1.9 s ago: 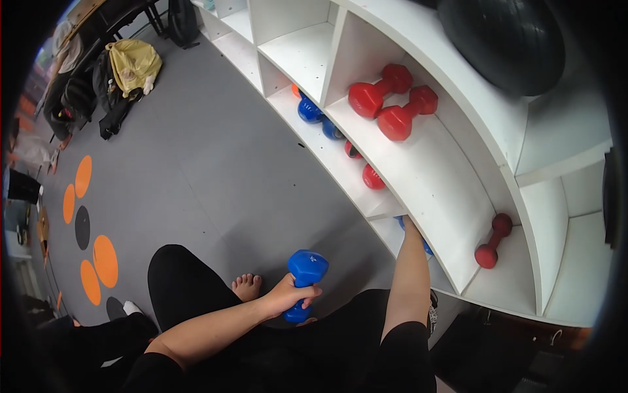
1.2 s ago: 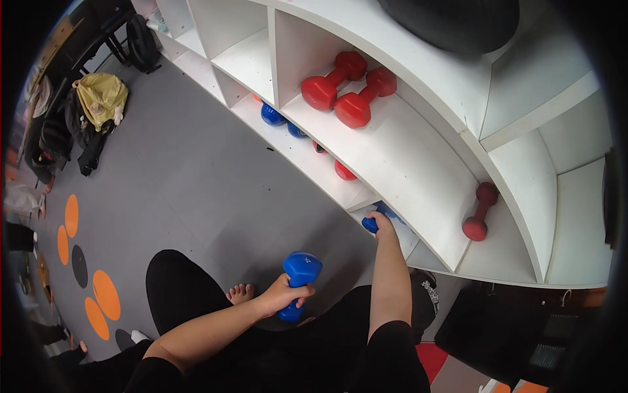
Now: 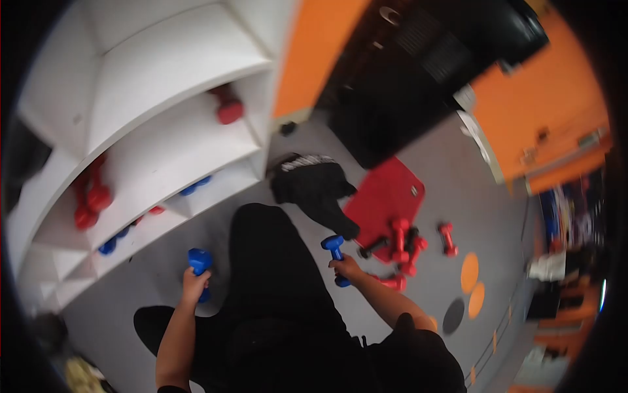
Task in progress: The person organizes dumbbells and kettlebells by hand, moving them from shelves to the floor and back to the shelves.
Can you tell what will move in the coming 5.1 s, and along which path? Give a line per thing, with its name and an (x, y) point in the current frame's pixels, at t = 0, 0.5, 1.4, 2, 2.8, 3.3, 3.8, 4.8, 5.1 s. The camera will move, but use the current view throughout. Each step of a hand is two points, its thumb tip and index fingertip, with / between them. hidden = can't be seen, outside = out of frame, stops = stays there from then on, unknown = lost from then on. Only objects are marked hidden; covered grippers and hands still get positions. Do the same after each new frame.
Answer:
large blue hex dumbbell: (200, 273) (211, 268) (204, 271) (362, 262) (375, 261) (363, 271) stops
small blue hex dumbbell: (338, 260) (350, 328) (389, 304) stops
left hand: (209, 273)/(206, 274) (217, 269)/(214, 268) (214, 269)/(208, 269) (259, 287)/(256, 258) (180, 291)/(176, 283) (179, 297)/(174, 294) (175, 287)/(168, 276) (196, 286)/(184, 283) (197, 289)/(187, 286)
right hand: (329, 265)/(332, 264) (347, 321)/(348, 323) (369, 274)/(377, 273) (348, 266)/(348, 260) (368, 255)/(372, 255) (234, 197)/(230, 191) (126, 174)/(130, 162) (96, 180)/(98, 173) (89, 196)/(90, 187)

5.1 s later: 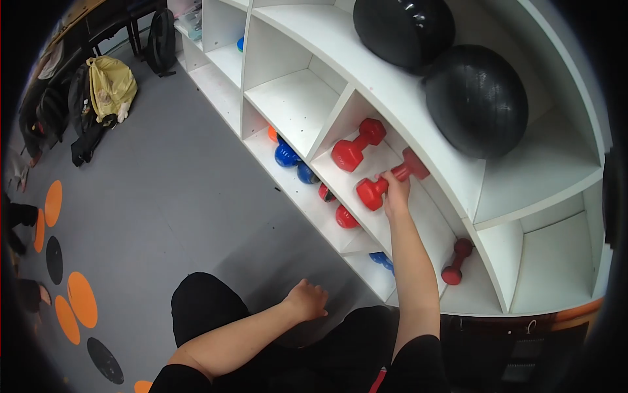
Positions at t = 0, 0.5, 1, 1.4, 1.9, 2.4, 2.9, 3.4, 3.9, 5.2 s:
red hex dumbbell: (392, 179) (417, 228) (438, 250) (436, 249) (429, 253) (432, 251) (432, 250) (442, 255) (412, 368) outside
red hex dumbbell: (358, 143) (358, 143) (358, 143) (358, 143) (343, 158) (338, 162) (326, 201) (303, 278) (304, 269) (323, 289)
left hand: (325, 315)/(318, 299) (318, 310)/(311, 295) (325, 304)/(323, 292) (378, 223)/(381, 215) (387, 149)/(386, 136) (366, 152)/(363, 140) (353, 206)/(351, 201) (328, 287)/(326, 277) (324, 284)/(326, 272) (336, 314)/(336, 307)
right hand: (384, 171)/(391, 169) (409, 221)/(415, 220) (434, 241)/(445, 240) (436, 233)/(442, 235) (427, 237)/(439, 246) (433, 236)/(444, 243) (432, 234)/(439, 237) (437, 240)/(444, 241) (405, 360)/(408, 359) outside

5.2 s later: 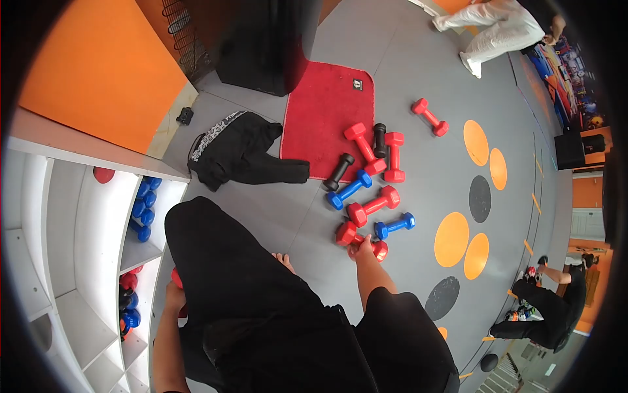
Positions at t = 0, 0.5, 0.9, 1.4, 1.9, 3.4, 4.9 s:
red hex dumbbell: (180, 292) (172, 297) (131, 299) (349, 188) (366, 195) hidden hidden
dark red round dumbbell: (103, 174) (103, 174) (103, 174) (103, 174) (103, 174) (102, 179) (91, 223)
left hand: (189, 283)/(186, 280) (178, 290)/(176, 290) (140, 294)/(143, 283) (144, 311)/(141, 298) (135, 352)/(135, 351) (108, 273)/(94, 288) (108, 273)/(95, 287)
right hand: (370, 235)/(357, 237) (315, 232)/(316, 234) (183, 330)/(156, 268) (340, 198)/(340, 180) (364, 206)/(364, 191) (87, 184)/(82, 170) (86, 234)/(85, 222)

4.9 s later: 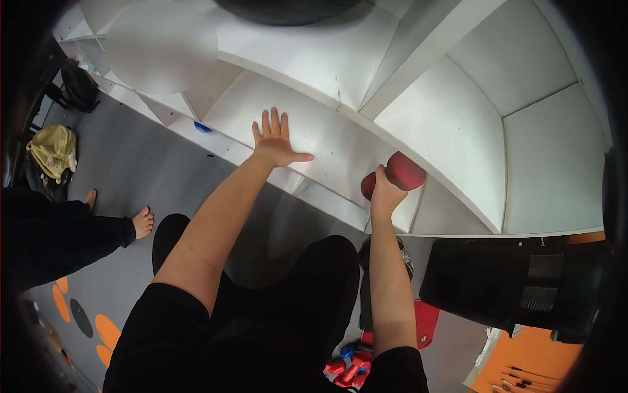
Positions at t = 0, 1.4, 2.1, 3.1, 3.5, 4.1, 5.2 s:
dark red round dumbbell: (391, 178) (395, 177) (375, 175) (287, 227) (237, 232) (224, 228) (249, 245)
left hand: (311, 161)/(282, 115) (302, 250)/(298, 227) (393, 183)/(386, 168) (311, 236)/(305, 230) (252, 249)/(258, 243) (239, 238)/(238, 226) (256, 257)/(253, 253)
right hand: (380, 165)/(391, 165) (378, 171)/(388, 172) (393, 263)/(393, 254) (317, 257)/(318, 255) (345, 197)/(359, 193) (352, 180)/(355, 176) (366, 379)/(371, 380)

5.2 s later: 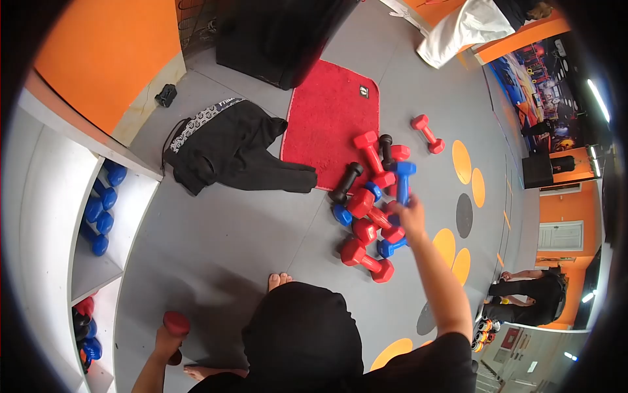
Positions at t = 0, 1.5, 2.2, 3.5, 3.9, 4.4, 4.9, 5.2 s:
dark red round dumbbell: (175, 337) (310, 222) (329, 187) stops
blue hex dumbbell: (403, 187) (374, 167) stops
blue round dumbbell: hidden hidden hidden hidden hidden (156, 318) (185, 335) (172, 333)
left hand: (184, 336)/(181, 337) (171, 329)/(167, 310) (170, 352)/(168, 347) outside/(169, 375) (186, 388)/(163, 370) (170, 365)/(152, 353) (192, 376)/(175, 365) (197, 371)/(177, 353)
right hand: (393, 207)/(398, 199) (306, 236)/(309, 223) (369, 183)/(373, 171) (84, 218)/(84, 200) (78, 211)/(85, 203) (153, 326)/(164, 304) (183, 348)/(187, 320) (180, 343)/(173, 314)

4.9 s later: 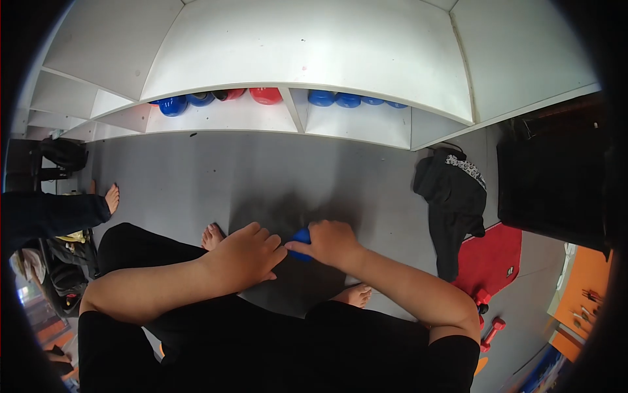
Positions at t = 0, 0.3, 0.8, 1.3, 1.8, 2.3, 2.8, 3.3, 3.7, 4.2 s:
blue round dumbbell: (303, 245) (304, 233) (310, 239) (309, 241) (306, 244) (322, 248) stops
blue round dumbbell: hidden hidden hidden (349, 116) (352, 106) (387, 243) (418, 262) (497, 316) (473, 328) (478, 329)
left hand: (273, 278)/(274, 254) (274, 276)/(285, 247) (276, 265)/(299, 244) (268, 269)/(305, 254) (267, 272)/(300, 258) (275, 281)/(309, 265) (280, 281)/(314, 263) (275, 286)/(307, 265) stops
right hand: (290, 250)/(318, 239) (297, 246)/(319, 223) (324, 248)/(323, 231) (346, 113)/(354, 92) (352, 100)/(357, 88) (389, 241)/(392, 230) (415, 260)/(419, 257) (484, 318)/(494, 320) (463, 323)/(472, 329) (467, 317)/(479, 319)

